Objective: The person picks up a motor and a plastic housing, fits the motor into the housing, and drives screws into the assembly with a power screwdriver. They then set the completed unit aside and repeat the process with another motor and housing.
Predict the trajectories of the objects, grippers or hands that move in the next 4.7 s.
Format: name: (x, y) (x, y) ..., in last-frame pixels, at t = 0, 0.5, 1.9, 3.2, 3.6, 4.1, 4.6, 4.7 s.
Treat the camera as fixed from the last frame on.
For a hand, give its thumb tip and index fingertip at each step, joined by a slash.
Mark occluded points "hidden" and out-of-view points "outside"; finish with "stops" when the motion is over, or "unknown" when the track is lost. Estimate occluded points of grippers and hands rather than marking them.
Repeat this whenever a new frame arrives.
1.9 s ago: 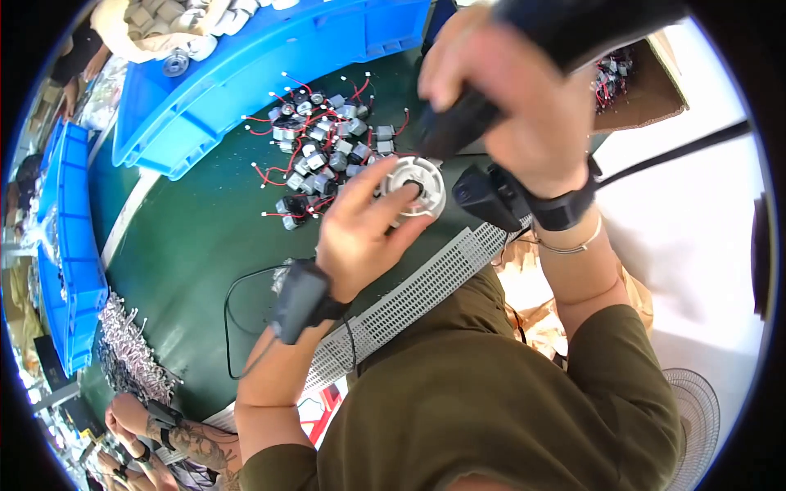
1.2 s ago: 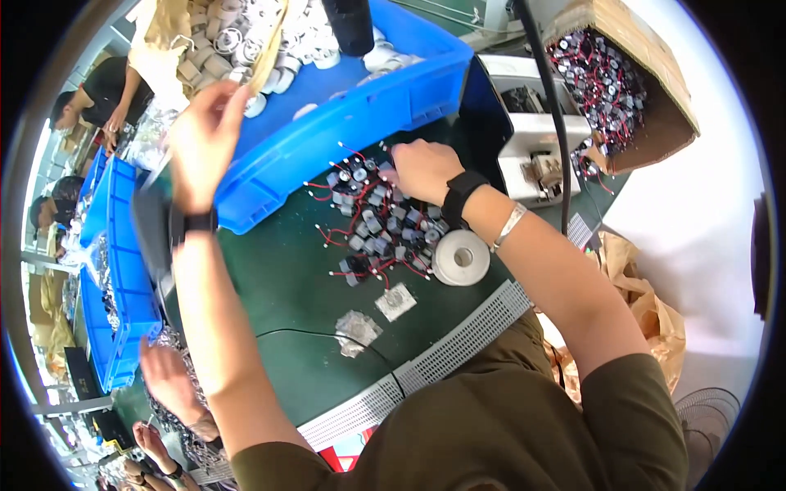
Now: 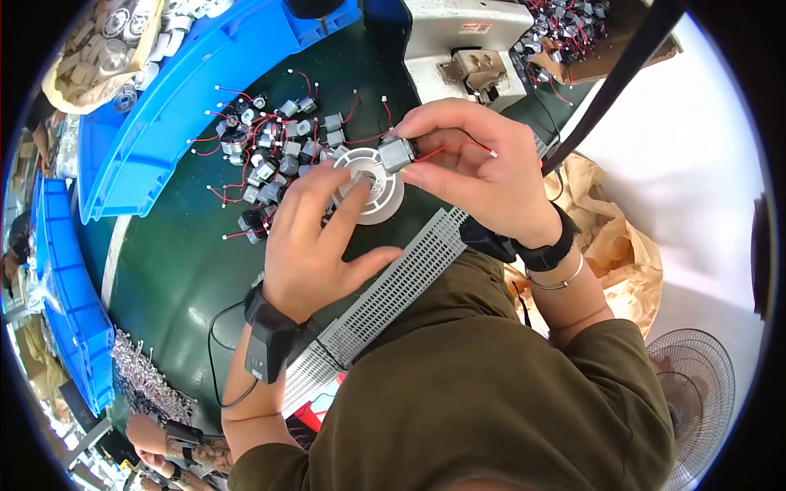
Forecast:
black power screwdriver: (314, 6) (314, 6) (546, 43) (470, 79) (474, 86) (466, 61) outside outside
round white plastic housing: (366, 182) (367, 190) (361, 194) (376, 186) (379, 188) (383, 185) (134, 269) (147, 294)
small motor with red wire: (397, 153) (375, 184) (360, 193) (373, 186) (375, 187) (378, 186) (137, 267) hidden
left hand: (370, 230)/(363, 190) (386, 209)/(353, 158) (365, 223)/(366, 186) (383, 218)/(372, 186) (387, 218)/(374, 186) (393, 220)/(379, 188) (130, 262)/(113, 260) (97, 251)/(83, 251)
right hand: (408, 174)/(398, 127) (381, 196)/(373, 171) outside (374, 20)/outside (353, 70)/(336, 39) (390, 83)/(391, 116) (296, 82)/(282, 75) (307, 107)/(292, 107)

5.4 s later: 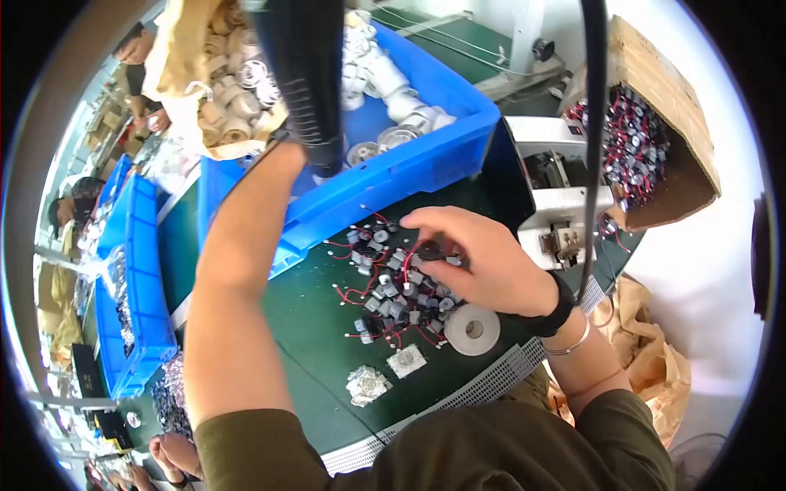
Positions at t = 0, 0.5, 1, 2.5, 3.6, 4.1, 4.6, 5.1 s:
black power screwdriver: (305, 61) (305, 61) (305, 61) (601, 171) (629, 199) (578, 234) (587, 223) (601, 234)
round white plastic housing: hidden (403, 331) (483, 329) (471, 328) (470, 327) (474, 328) (479, 327) (482, 326)
small motor with red wire: (429, 250) (477, 274) (491, 317) (467, 324) (465, 325) (472, 324) (478, 323) (480, 323)
left hand: (332, 152)/(331, 127) (411, 342)/(387, 273) (480, 343)/(469, 310) (464, 349)/(471, 328) (461, 348)/(467, 327) (470, 348)/(473, 328) (477, 346)/(478, 327) (477, 348)/(479, 328)
right hand: (427, 268)/(408, 229) (480, 291)/(477, 256) (500, 328)/(494, 303) (658, 228)/(662, 145) (610, 247)/(633, 183) (535, 269)/(546, 186) (518, 305)/(521, 222) (525, 326)/(510, 286)

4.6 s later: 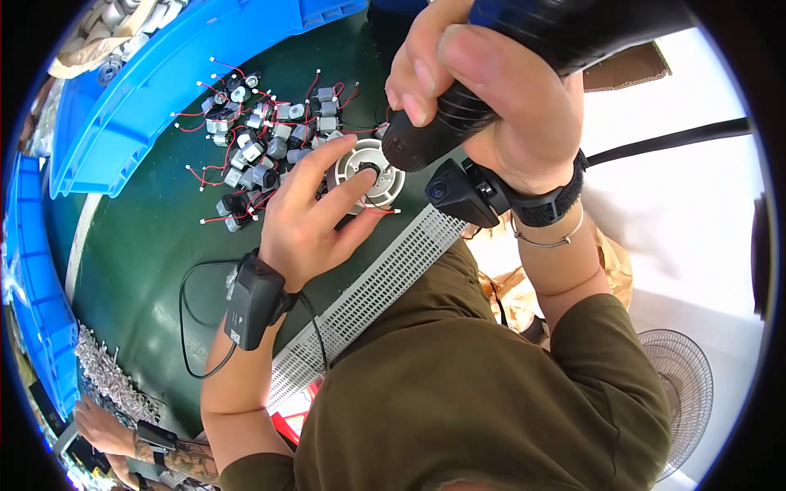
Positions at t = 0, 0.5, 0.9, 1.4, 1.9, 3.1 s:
black power screwdriver: (504, 68) (523, 70) (495, 27) outside stops
round white plastic housing: (370, 174) (374, 174) (288, 144) (115, 274) stops
small motor with red wire: (368, 172) (371, 173) (289, 144) hidden hidden hidden
small motor with red wire: hidden hidden hidden hidden (315, 68) (376, 169)
left hand: (374, 206)/(369, 175) (373, 208)/(371, 177) (306, 178)/(285, 144) (61, 184)/(44, 173) (213, 9)/outside (377, 204)/(348, 147)
right hand: (407, 54)/outside (429, 99)/(390, 40) outside (307, 109)/(304, 104) (307, 93)/(303, 63) (373, 184)/(371, 156)

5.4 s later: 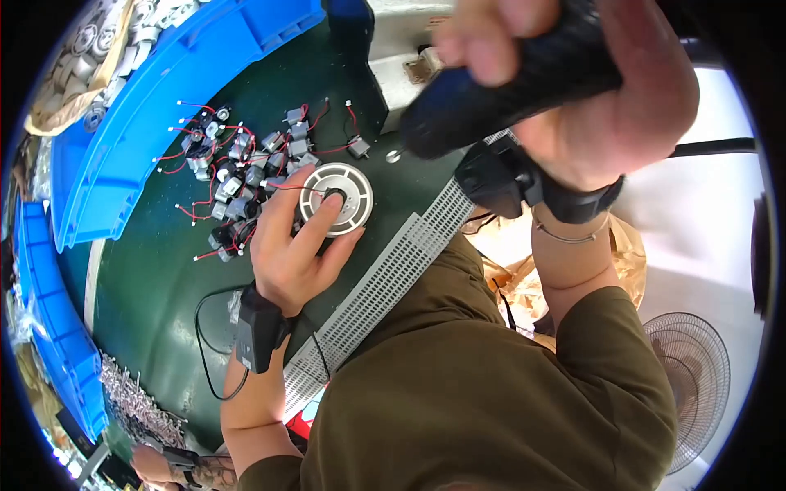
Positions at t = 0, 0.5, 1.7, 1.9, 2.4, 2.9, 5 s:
black power screwdriver: (540, 71) hidden (469, 50) (369, 29) outside outside hidden
round white plastic housing: (336, 199) (334, 198) (305, 203) (118, 236) hidden hidden (115, 310)
small motor with red wire: (335, 198) (341, 194) (318, 191) hidden hidden hidden hidden
small motor with red wire: hidden hidden hidden hidden hidden (289, 147) (338, 195)
left hand: (344, 232)/(331, 200) (353, 226)/(339, 195) (327, 220)/(301, 194) (138, 240)/(124, 234) (93, 125)/(86, 117) (264, 2)/outside (344, 224)/(335, 195)

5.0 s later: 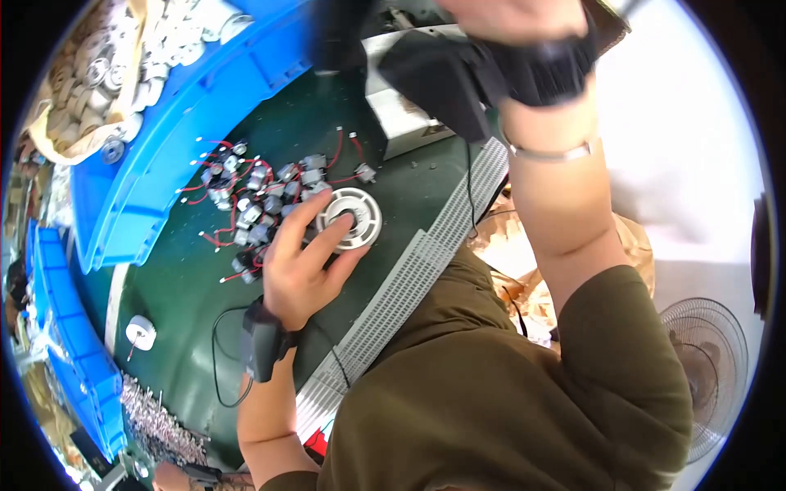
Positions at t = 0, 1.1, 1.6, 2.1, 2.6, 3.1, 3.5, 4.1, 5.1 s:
black power screwdriver: hidden (518, 72) (429, 83) (429, 98) (419, 112) (144, 52) stops
round white plastic housing: (349, 218) (343, 223) (354, 213) (358, 214) (357, 212) (139, 299) (144, 319) stops
small motor with red wire: (365, 173) (365, 173) (365, 173) (365, 173) (365, 173) (365, 173) (341, 126) (330, 258) (360, 203)
left hand: (355, 245)/(346, 219) (350, 248)/(343, 220) (360, 244)/(349, 220) (362, 245)/(353, 218) (363, 244)/(352, 218) (141, 302)/(127, 297) (241, 242)/(210, 208) (335, 270)/(324, 182) (141, 135)/(134, 117)

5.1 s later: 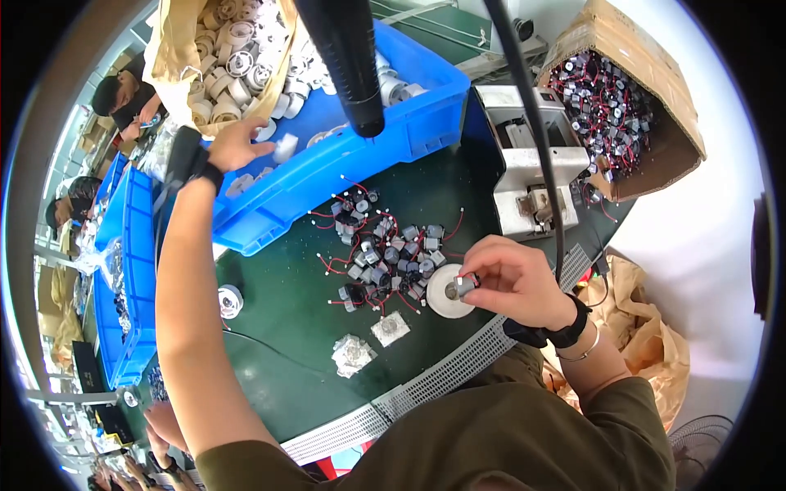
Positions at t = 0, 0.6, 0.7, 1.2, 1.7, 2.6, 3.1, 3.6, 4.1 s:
black power screwdriver: (344, 52) (344, 52) (344, 52) (344, 52) (344, 52) (437, 115) (577, 155) (584, 168) (531, 188)
round white plastic housing: hidden (289, 188) (358, 241) (452, 292) (450, 292) (446, 290) (442, 293) (440, 293) (451, 292)
small motor with red wire: (467, 284) (485, 273) (489, 265) (484, 277) (461, 290) (445, 289) (439, 291) (436, 292) (449, 290)
left hand: (271, 146)/(265, 126) (286, 163)/(286, 148) (350, 231)/(352, 210) (458, 314)/(450, 258) (456, 316)/(443, 269) (451, 315)/(457, 289) (439, 316)/(446, 291) (438, 317)/(445, 290) (450, 315)/(451, 291)
right hand: (470, 302)/(463, 274) (485, 291)/(483, 260) (488, 288)/(487, 253) (491, 290)/(486, 261) (460, 304)/(463, 284) (523, 40)/(463, 47) (613, 140)/(613, 121) (605, 161)/(605, 138) (525, 195)/(525, 128)

